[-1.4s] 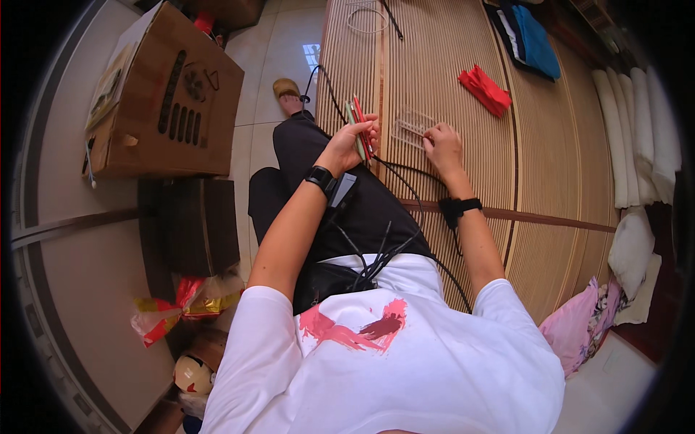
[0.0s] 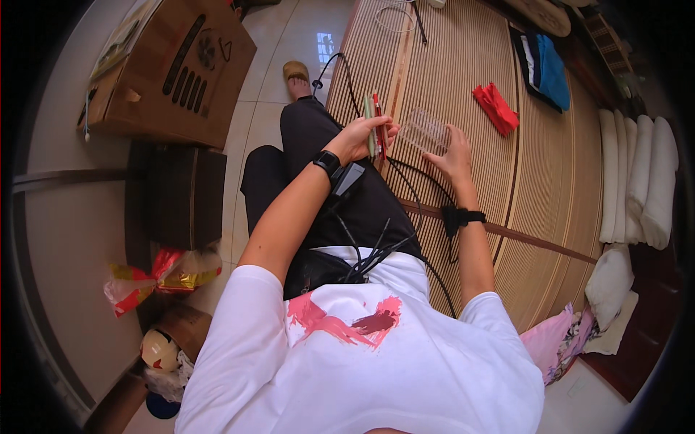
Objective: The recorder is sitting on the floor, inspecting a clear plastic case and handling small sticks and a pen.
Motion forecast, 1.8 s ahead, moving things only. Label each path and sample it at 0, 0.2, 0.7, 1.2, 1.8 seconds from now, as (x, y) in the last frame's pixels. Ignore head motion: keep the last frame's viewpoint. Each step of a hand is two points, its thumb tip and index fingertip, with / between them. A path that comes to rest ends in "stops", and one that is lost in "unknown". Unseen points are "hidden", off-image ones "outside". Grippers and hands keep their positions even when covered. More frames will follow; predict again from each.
bunch of red and green pens: (376, 126) (375, 125) (374, 127) (382, 129) (223, 62)
left hand: (384, 117)/(392, 120) (384, 116)/(392, 119) (385, 115)/(388, 123) (401, 120)/(401, 133) (230, 42)/(239, 45)
right hand: (428, 155)/(449, 126) (435, 151)/(447, 131) (438, 143)/(440, 129) (438, 137)/(437, 120) (437, 145)/(447, 132)

